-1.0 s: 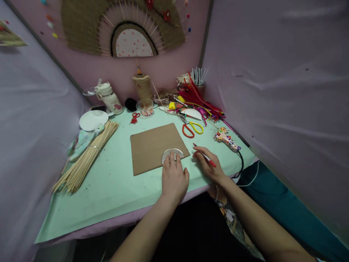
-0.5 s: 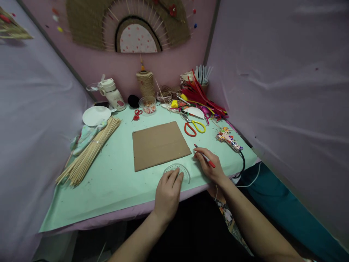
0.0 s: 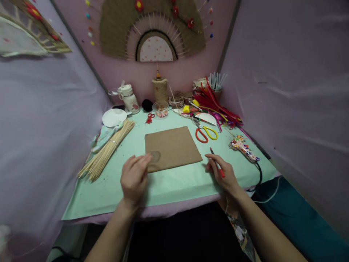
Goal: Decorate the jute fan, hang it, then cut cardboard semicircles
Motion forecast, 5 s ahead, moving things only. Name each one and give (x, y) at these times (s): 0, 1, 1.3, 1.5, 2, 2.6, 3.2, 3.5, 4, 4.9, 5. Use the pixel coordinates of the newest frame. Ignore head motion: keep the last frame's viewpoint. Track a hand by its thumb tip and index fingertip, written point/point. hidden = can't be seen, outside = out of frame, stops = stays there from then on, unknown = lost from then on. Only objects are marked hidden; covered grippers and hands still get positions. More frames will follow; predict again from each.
brown cardboard sheet: (172, 148) (172, 148) (172, 148) (172, 148) (172, 148) (170, 149) (162, 142) (163, 121) (152, 114) (125, 116) (122, 115)
clear plastic protractor: (152, 157) (132, 145) (131, 145) (131, 142) (128, 142) (128, 142) hidden hidden hidden hidden hidden
red pen: (218, 164) (183, 126) (187, 127) (187, 126) (176, 121) (165, 116) hidden hidden hidden hidden hidden
large scissors with red and yellow handles: (201, 130) (201, 130) (201, 130) (201, 130) (201, 130) (201, 130) (201, 130) (201, 130) (201, 130) (181, 135) (179, 136)
left hand: (145, 166)/(153, 158) (129, 146)/(135, 142) (128, 146)/(134, 140) (129, 144)/(134, 139) (138, 145)/(141, 142) (142, 146)/(143, 140) (139, 143)/(139, 137) (119, 135)/(134, 132) (150, 129)/(147, 126) (123, 130)/(123, 127) (121, 129)/(121, 127)
right hand: (210, 160)/(205, 156) (180, 129)/(177, 126) (184, 128)/(181, 125) (184, 128)/(180, 125) (183, 124)/(180, 116) (189, 133)/(187, 124) (184, 132)/(183, 134) (183, 129)/(181, 128) (187, 131)/(188, 129) (185, 141)/(186, 142) (181, 143)/(181, 142)

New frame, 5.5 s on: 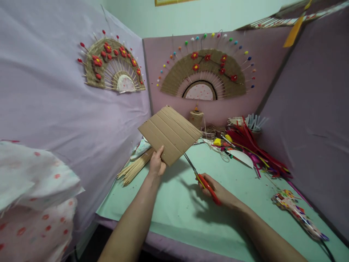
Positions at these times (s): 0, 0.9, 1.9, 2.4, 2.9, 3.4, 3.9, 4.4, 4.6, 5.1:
brown cardboard sheet: (170, 134) (173, 137) (183, 139) (184, 139) (185, 141) (191, 142) (188, 143) (192, 146) (192, 145) (189, 145)
large scissors with red and yellow handles: (199, 178) (197, 182) (199, 184) (200, 183) (201, 182) (203, 180) (203, 181) (205, 180) (206, 180) (202, 181)
left hand: (164, 146)/(162, 143) (166, 146)/(164, 143) (174, 148)/(172, 147) (181, 153)/(177, 149) (183, 153)/(179, 150) (188, 156)/(185, 152) (186, 155)/(183, 152) (189, 157)/(186, 154) (188, 156)/(185, 154) (184, 154)/(181, 150)
right hand: (199, 192)/(198, 183) (196, 194)/(197, 185) (193, 185)/(200, 191) (194, 182)/(199, 187) (193, 181)/(202, 188) (195, 177)/(204, 187) (195, 178)/(202, 187) (195, 178)/(204, 189) (196, 178)/(204, 188) (199, 182)/(198, 185)

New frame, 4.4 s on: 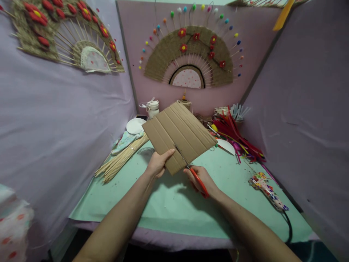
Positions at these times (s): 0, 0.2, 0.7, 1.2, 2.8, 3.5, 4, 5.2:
brown cardboard sheet: (179, 137) (178, 136) (175, 136) (182, 140) (187, 144) (191, 201) (194, 206) (168, 122)
large scissors with red and yellow handles: (191, 171) (192, 170) (188, 172) (192, 172) (193, 170) (224, 146) hidden (198, 165)
left hand: (176, 149)/(173, 145) (174, 148)/(172, 145) (170, 146)/(167, 142) (176, 150)/(174, 146) (175, 148)/(174, 145) (170, 168)/(174, 164) (174, 157)/(177, 164) (169, 147)/(166, 139)
right hand: (181, 170)/(190, 179) (182, 170)/(190, 178) (185, 174)/(184, 176) (182, 170)/(188, 180) (187, 167)/(194, 183) (217, 146)/(212, 157) unknown

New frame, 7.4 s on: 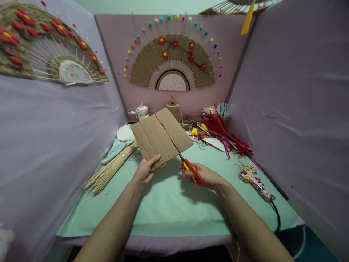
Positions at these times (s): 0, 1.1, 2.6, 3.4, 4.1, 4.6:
brown cardboard sheet: (162, 138) (166, 138) (165, 144) (148, 125) (178, 153) (177, 156)
large scissors with red and yellow handles: (185, 162) (187, 162) (187, 171) (191, 162) (214, 152) (211, 154)
left hand: (161, 155)/(159, 149) (161, 158)/(160, 151) (166, 167)/(165, 159) (152, 149)/(147, 141) (165, 171)/(168, 165) (161, 160)/(163, 158)
right hand: (181, 171)/(180, 170) (181, 162)/(185, 165) (176, 176)/(179, 164) (183, 163)/(190, 163) (199, 155)/(201, 152) (196, 159)/(194, 153)

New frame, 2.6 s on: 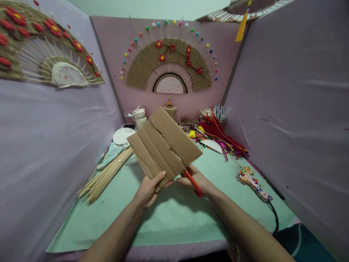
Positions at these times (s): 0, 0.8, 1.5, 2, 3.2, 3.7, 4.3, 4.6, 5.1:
brown cardboard sheet: (164, 148) (146, 128) (178, 157) (177, 159) (171, 163) (142, 141) (138, 138) (135, 139) (123, 135)
large scissors with red and yellow handles: (188, 175) (190, 165) (213, 155) (210, 157) (203, 156) (190, 168) (187, 163) (185, 158) (178, 150)
left hand: (166, 172)/(164, 163) (151, 153)/(145, 145) (165, 176)/(167, 169) (161, 164)/(163, 162) (159, 161)/(161, 158) (140, 150)/(137, 145) (135, 151)/(132, 143) (134, 150)/(130, 143) (130, 150)/(122, 144)
right hand: (177, 180)/(178, 168) (183, 167)/(190, 167) (200, 159)/(200, 155) (196, 162)/(193, 156) (192, 159)/(193, 159) (186, 173)/(190, 176) (182, 168)/(189, 171) (179, 163)/(187, 165) (172, 158)/(179, 156)

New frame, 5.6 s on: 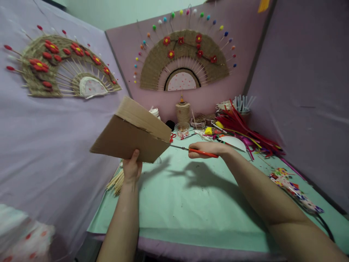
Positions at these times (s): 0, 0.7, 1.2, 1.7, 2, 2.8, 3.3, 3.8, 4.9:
brown cardboard sheet: (133, 132) (134, 134) (137, 134) (137, 135) (138, 136) (135, 135) (138, 136) (136, 135) (155, 141)
left hand: (140, 149)/(133, 141) (137, 153)/(133, 144) (136, 151)/(133, 143) (136, 153)/(133, 144) (137, 152)/(135, 145) (137, 151)/(132, 144) (136, 152)/(133, 145) (140, 152)/(135, 145) (149, 150)/(149, 147)
right hand: (187, 158)/(196, 157) (194, 161)/(199, 159) (195, 160)/(198, 159) (197, 160)/(198, 160) (198, 161)/(199, 160) (187, 162)/(195, 162) (187, 162)/(196, 162) (190, 161)/(199, 161) (179, 155)/(186, 162)

